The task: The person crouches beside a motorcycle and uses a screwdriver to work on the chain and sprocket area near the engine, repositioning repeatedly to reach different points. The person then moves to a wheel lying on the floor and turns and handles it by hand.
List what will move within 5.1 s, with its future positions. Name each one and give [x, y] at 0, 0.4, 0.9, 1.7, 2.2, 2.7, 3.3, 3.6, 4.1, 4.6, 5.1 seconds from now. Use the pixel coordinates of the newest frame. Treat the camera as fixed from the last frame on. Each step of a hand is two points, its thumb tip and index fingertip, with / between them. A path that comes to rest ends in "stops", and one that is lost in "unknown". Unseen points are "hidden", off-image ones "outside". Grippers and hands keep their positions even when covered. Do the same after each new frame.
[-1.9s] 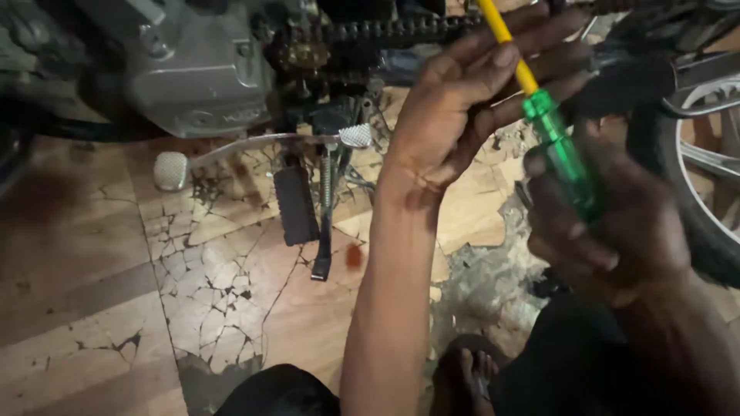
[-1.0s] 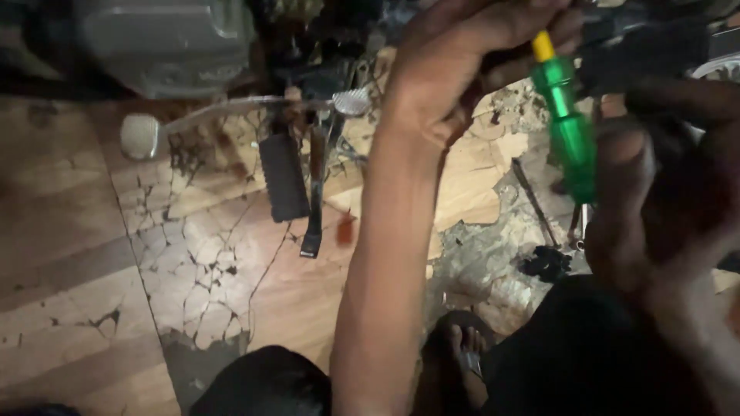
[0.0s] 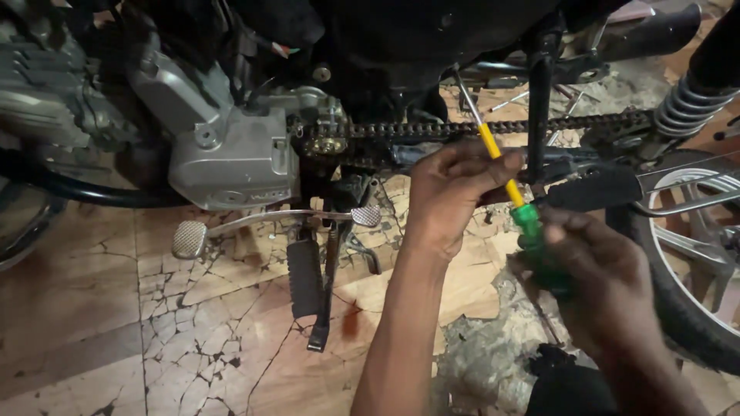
screwdriver with green handle and yellow shaft: [511, 187] [503, 179] [494, 172] [551, 156] [584, 155] [580, 163] [505, 153] [521, 158] [571, 149] [524, 158] [550, 151]
left hand: [514, 165]/[499, 153] [498, 151]/[500, 146] [483, 134]/[526, 146] [534, 117]/[554, 155] [564, 134]/[583, 146] [585, 120]/[605, 128] [532, 137]/[553, 183] [540, 153]/[550, 179] [615, 92]/[649, 138] [576, 98]/[617, 164] [576, 120]/[586, 178]
right hand: [552, 232]/[540, 217] [522, 266]/[536, 214] [526, 214]/[504, 234] [592, 194]/[554, 174] [638, 183]/[638, 213] [588, 185]/[594, 236] [545, 198]/[520, 233] [559, 202]/[578, 233] [580, 189]/[558, 219] [534, 214]/[500, 249] [566, 196]/[561, 230]

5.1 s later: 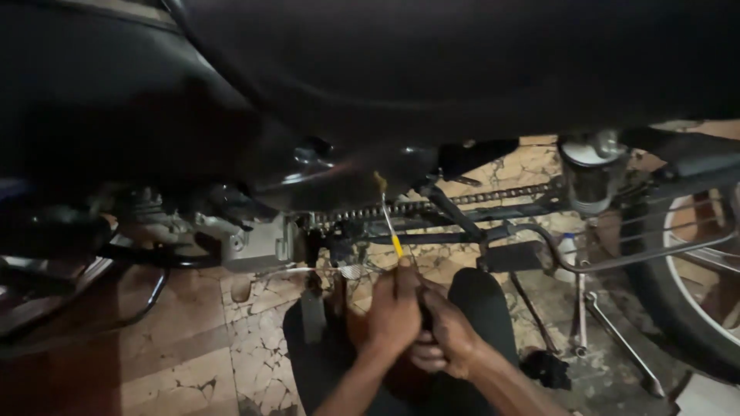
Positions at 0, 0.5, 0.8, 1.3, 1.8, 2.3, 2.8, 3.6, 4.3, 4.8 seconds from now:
screwdriver with green handle and yellow shaft: [406, 272] [410, 286] [398, 286] [369, 298] [403, 257] [366, 290] [314, 389] [341, 329] [326, 337] [326, 336]
left hand: [405, 265]/[420, 290] [403, 271]/[430, 300] [384, 268]/[400, 304] [353, 287]/[367, 314] [398, 266]/[409, 276] [364, 292]/[379, 316] [328, 313]/[358, 326] [325, 327]/[353, 335] [307, 334]/[331, 340] [307, 330]/[333, 339]
right hand: [426, 290]/[414, 315] [420, 308]/[405, 313] [406, 314]/[399, 298] [396, 333]/[391, 329] [421, 282]/[411, 301] [537, 296]/[526, 297] [431, 319]/[428, 311] [420, 288]/[417, 285] [424, 276]/[429, 274] [416, 285]/[416, 283]

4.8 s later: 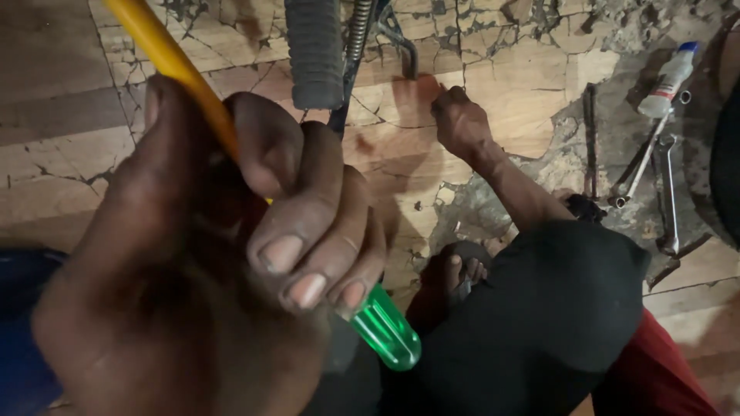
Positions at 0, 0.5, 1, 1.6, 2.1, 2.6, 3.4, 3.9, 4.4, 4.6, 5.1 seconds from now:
screwdriver with green handle and yellow shaft: [243, 162] [214, 166] [195, 149] [219, 144] [389, 86] [466, 46] outside outside outside outside outside
small metal screw: hidden hidden hidden hidden hidden [591, 32] [659, 13] outside outside outside hidden
left hand: [164, 110]/[267, 182] [130, 107]/[237, 190] [114, 98]/[220, 182] [139, 113]/[245, 166] [538, 49]/[483, 82] [540, 37]/[529, 60] outside outside outside outside outside
right hand: [435, 113]/[435, 109] [427, 119]/[438, 109] [424, 127]/[436, 126] [449, 102]/[457, 105] [527, 39]/[514, 26] [678, 46]/outside [732, 10]/outside outside [691, 2]/outside outside outside

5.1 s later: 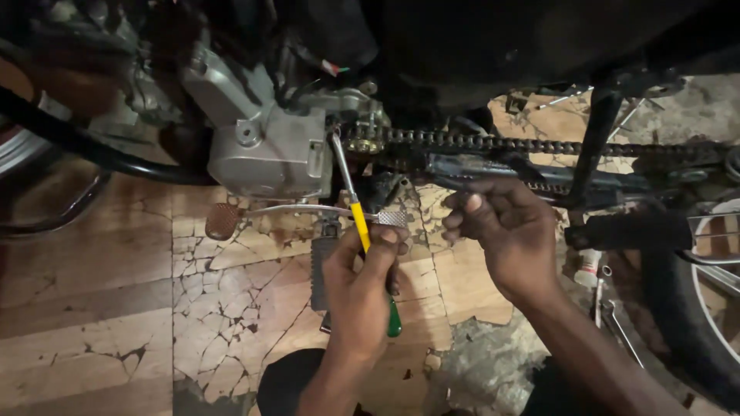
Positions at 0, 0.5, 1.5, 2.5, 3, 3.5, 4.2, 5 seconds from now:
screwdriver with green handle and yellow shaft: [365, 239] [342, 279] [367, 309] [374, 320] [362, 319] [420, 208] [427, 215] [434, 215]
left hand: [389, 236]/[400, 237] [367, 281]/[381, 286] [390, 318]/[401, 317] [402, 336]/[410, 337] [390, 328]/[397, 321] [425, 191]/[422, 211] [425, 198]/[421, 189] [431, 202]/[424, 192]
right hand: [473, 200]/[469, 188] [410, 163]/[411, 139] [408, 123]/[414, 110] [415, 98]/[429, 108] [398, 98]/[419, 106] [422, 267]/[441, 224] [434, 264]/[442, 241] [439, 268]/[448, 246]

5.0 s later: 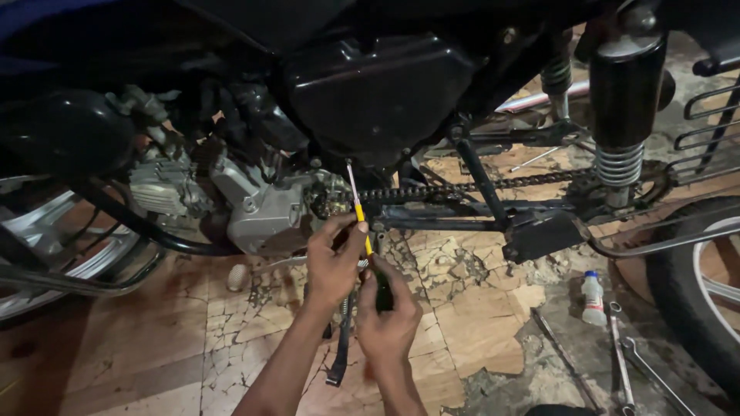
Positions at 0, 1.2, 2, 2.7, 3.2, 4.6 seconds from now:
screwdriver with green handle and yellow shaft: [365, 237] [367, 234] [356, 243] stops
left hand: [364, 228]/[361, 223] [363, 226]/[363, 218] [371, 228]/[357, 223] [354, 219]/[371, 217] [359, 217]/[374, 217] [364, 224]/[362, 209]
right hand: [372, 276]/[378, 258] [372, 274]/[377, 259] [347, 290]/[348, 289] [361, 291]/[350, 308] [366, 288]/[355, 280] [339, 299]/[376, 267]

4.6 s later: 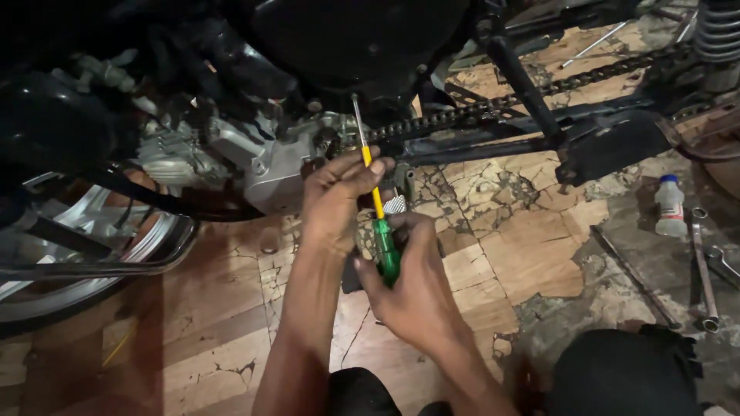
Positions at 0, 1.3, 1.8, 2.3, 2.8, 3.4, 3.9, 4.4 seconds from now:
screwdriver with green handle and yellow shaft: [375, 191] [393, 182] [387, 187] [391, 191] [381, 189] [388, 188] [383, 183] [380, 183]
left hand: [379, 167]/[376, 149] [393, 167]/[388, 168] [395, 172]/[394, 171] [381, 170]/[400, 161] [383, 169]/[381, 164] [384, 172]/[398, 161] [391, 157]/[390, 163] [383, 165]/[387, 157]
right hand: [360, 256]/[398, 216] [409, 225]/[400, 225] [380, 238]/[401, 219] [420, 223]/[403, 232] [381, 252]/[411, 226] [412, 226]/[390, 230] [393, 248]/[389, 238] [396, 226]/[411, 212]

